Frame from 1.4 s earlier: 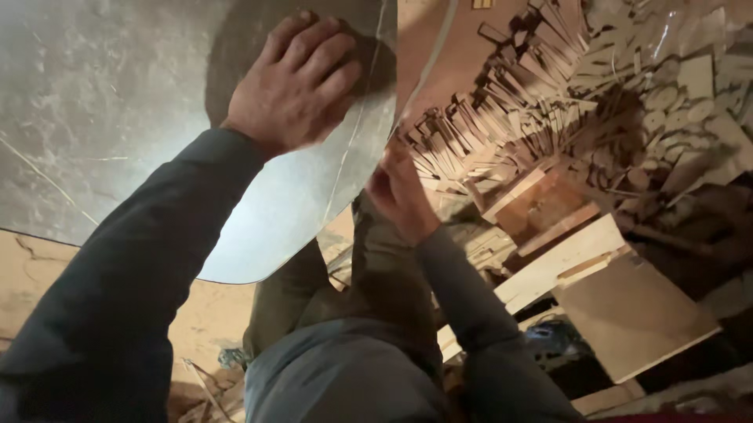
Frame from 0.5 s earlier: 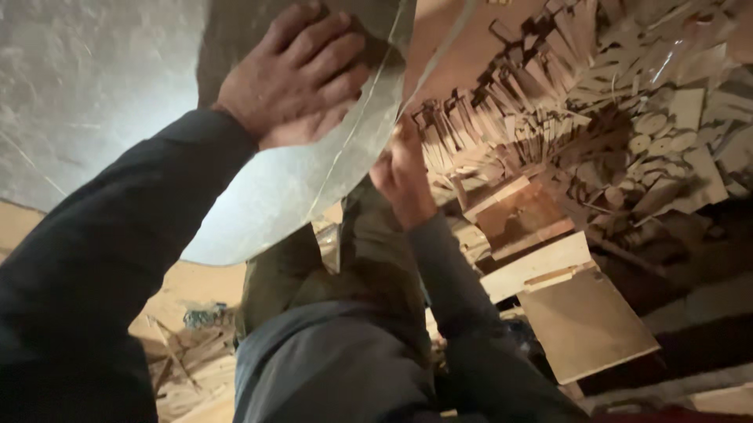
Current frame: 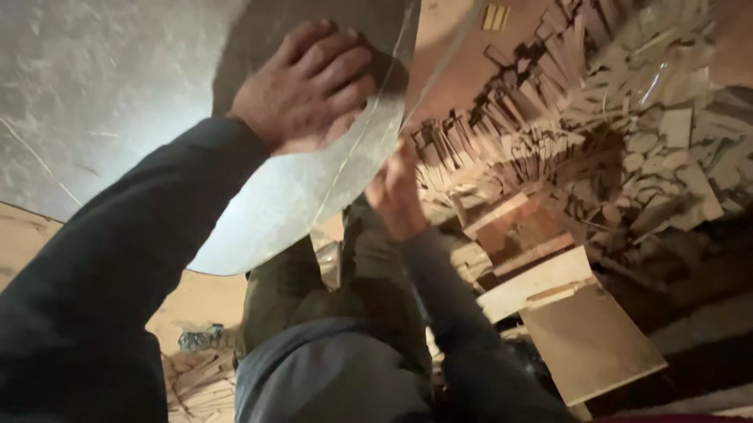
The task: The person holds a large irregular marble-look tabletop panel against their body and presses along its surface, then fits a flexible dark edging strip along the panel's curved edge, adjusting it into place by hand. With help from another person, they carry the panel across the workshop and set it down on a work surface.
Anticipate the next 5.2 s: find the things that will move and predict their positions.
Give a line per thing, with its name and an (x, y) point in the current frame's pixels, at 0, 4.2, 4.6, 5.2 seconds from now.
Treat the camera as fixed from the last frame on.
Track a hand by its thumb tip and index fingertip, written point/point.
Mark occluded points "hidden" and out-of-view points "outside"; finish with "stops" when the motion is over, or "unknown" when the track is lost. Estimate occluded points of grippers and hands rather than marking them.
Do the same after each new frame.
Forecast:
grey marble-look tabletop panel: (165, 94) hidden hidden (139, 24)
flexible dark edging strip: (440, 68) (368, 183) (390, 143) (447, 37)
right hand: (371, 169)/(369, 152) (314, 217)/(348, 197) (314, 204)/(349, 178) (432, 70)/(444, 64)

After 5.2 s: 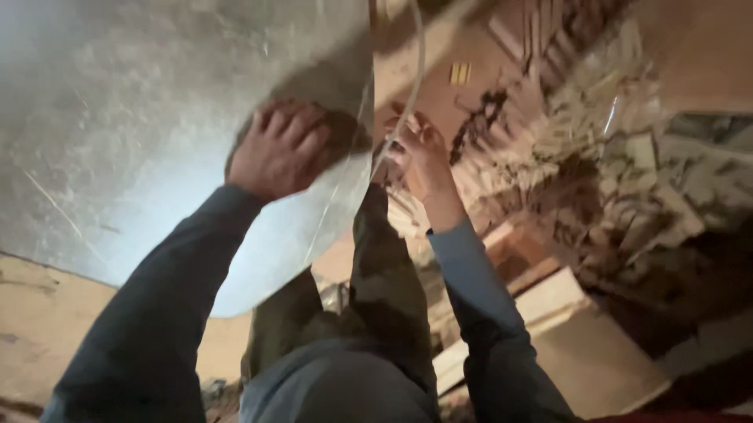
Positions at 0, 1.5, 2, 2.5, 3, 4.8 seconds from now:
grey marble-look tabletop panel: (165, 112) (110, 65) (111, 42) (106, 55) (96, 110) hidden
flexible dark edging strip: (412, 100) (377, 52) outside outside (471, 31) (263, 273)
left hand: (327, 155)/(323, 128) (320, 152)/(321, 113) (183, 277)/(175, 273) (152, 275)/(159, 280) (30, 276)/(45, 284) unknown
right hand: (402, 126)/(412, 121) (360, 106)/(362, 86) (376, 79)/(383, 69) (361, 152)/(375, 134) (295, 239)/(306, 217) (249, 290)/(247, 288)

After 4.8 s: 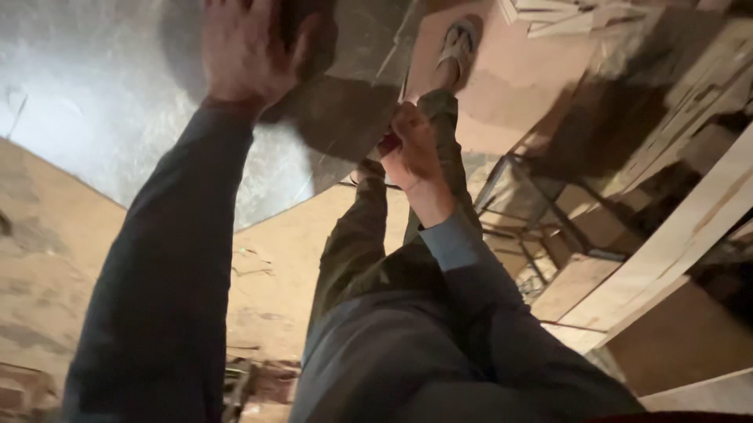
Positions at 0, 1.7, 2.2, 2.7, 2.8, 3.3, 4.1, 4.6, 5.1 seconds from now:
grey marble-look tabletop panel: hidden (154, 64) (158, 77) (162, 89) (167, 72) (170, 77) (167, 50) (164, 54) (118, 29)
flexible dark edging strip: (405, 85) (404, 97) (422, 92) (443, 47) (438, 34) (445, 22) outside outside outside
right hand: (398, 115)/(395, 118) (379, 157)/(365, 131) (390, 128)/(380, 110) (402, 90)/(403, 65) (387, 117)/(393, 96) (415, 103)/(422, 81) (426, 42)/(440, 18) outside outside

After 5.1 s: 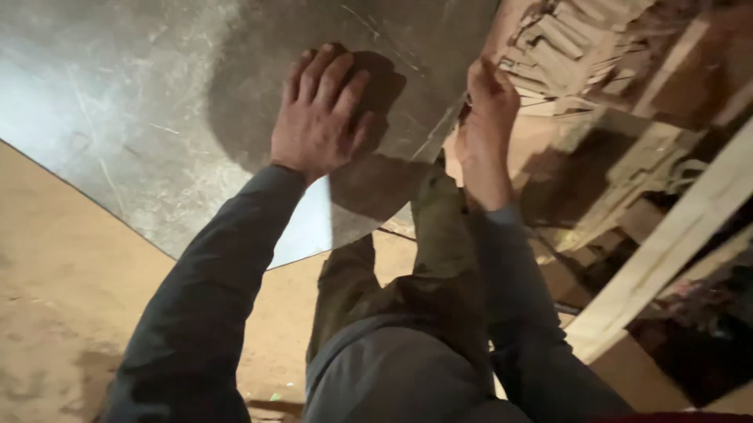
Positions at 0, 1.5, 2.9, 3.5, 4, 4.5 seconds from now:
grey marble-look tabletop panel: (218, 94) (247, 129) (235, 93) (260, 15) outside (246, 19)
flexible dark edging strip: (488, 41) (482, 95) (470, 80) (468, 12) outside outside
left hand: (370, 118)/(361, 70) (369, 113)/(359, 72) (370, 113)/(365, 68) (361, 110)/(358, 67) (354, 109)/(349, 72) (360, 112)/(352, 79)
right hand: (476, 66)/(472, 62) (428, 177)/(418, 159) (416, 183)/(399, 172) (461, 57)/(456, 54) outside (479, 2)/outside

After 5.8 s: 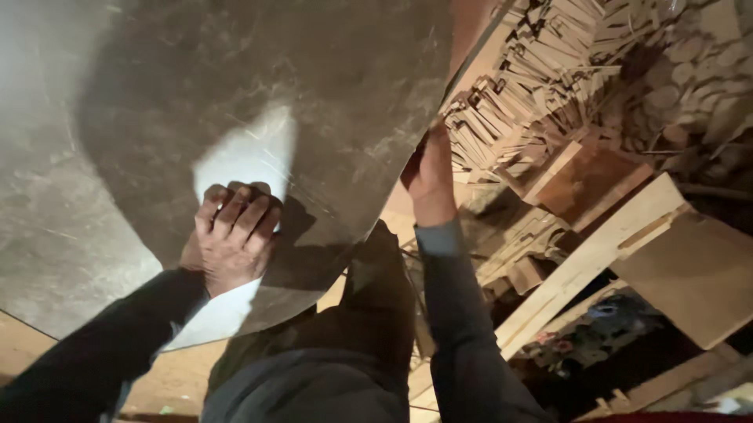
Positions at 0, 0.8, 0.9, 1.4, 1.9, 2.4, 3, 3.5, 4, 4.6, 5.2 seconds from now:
grey marble-look tabletop panel: (200, 135) (160, 33) (149, 6) outside outside outside outside (134, 27) (175, 37) (191, 36) (163, 18)
flexible dark edging strip: (473, 56) (441, 54) (438, 57) (429, 77) (435, 83) outside outside (466, 33) (459, 54) (446, 68) (435, 67)
left hand: (272, 240)/(276, 210) (400, 91)/(429, 50) (402, 91)/(431, 51) (387, 119)/(445, 70) (414, 94)/(469, 47) (402, 100)/(431, 74) (410, 82)/(457, 39) (435, 58)/(474, 7) (447, 49)/outside (434, 51)/(489, 2) (432, 60)/outside
right hand: (429, 137)/(404, 129) (406, 118)/(417, 91) (406, 107)/(417, 81) (401, 101)/(418, 75) (375, 119)/(428, 75) (363, 138)/(401, 104) (419, 106)/(394, 85) (372, 199)/(351, 185) (420, 115)/(403, 108) (368, 207)/(343, 192) (425, 93)/(400, 89)

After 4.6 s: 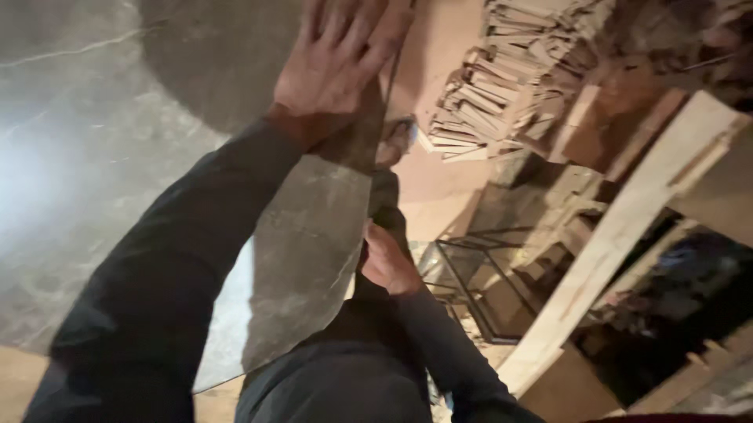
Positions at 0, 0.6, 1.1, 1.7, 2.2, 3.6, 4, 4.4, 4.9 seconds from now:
grey marble-look tabletop panel: (153, 135) (128, 128) (136, 116) (152, 111) (176, 145) (223, 194) (213, 196) (213, 208) (199, 219)
flexible dark edging strip: (393, 76) (382, 79) (380, 39) (381, 24) (386, 14) outside outside outside outside
left hand: (371, 68)/(398, 11) (373, 76)/(396, 8) (331, 24)/outside (337, 32)/outside (348, 37)/outside outside outside (380, 3)/outside (375, 4)/outside
right hand: (366, 221)/(342, 213) (387, 102)/(363, 105) (378, 92)/(357, 98) (382, 125)/(389, 121) (393, 115)/(386, 100) (410, 84)/(384, 94) (398, 131)/(389, 142) (403, 77)/(379, 90) outside

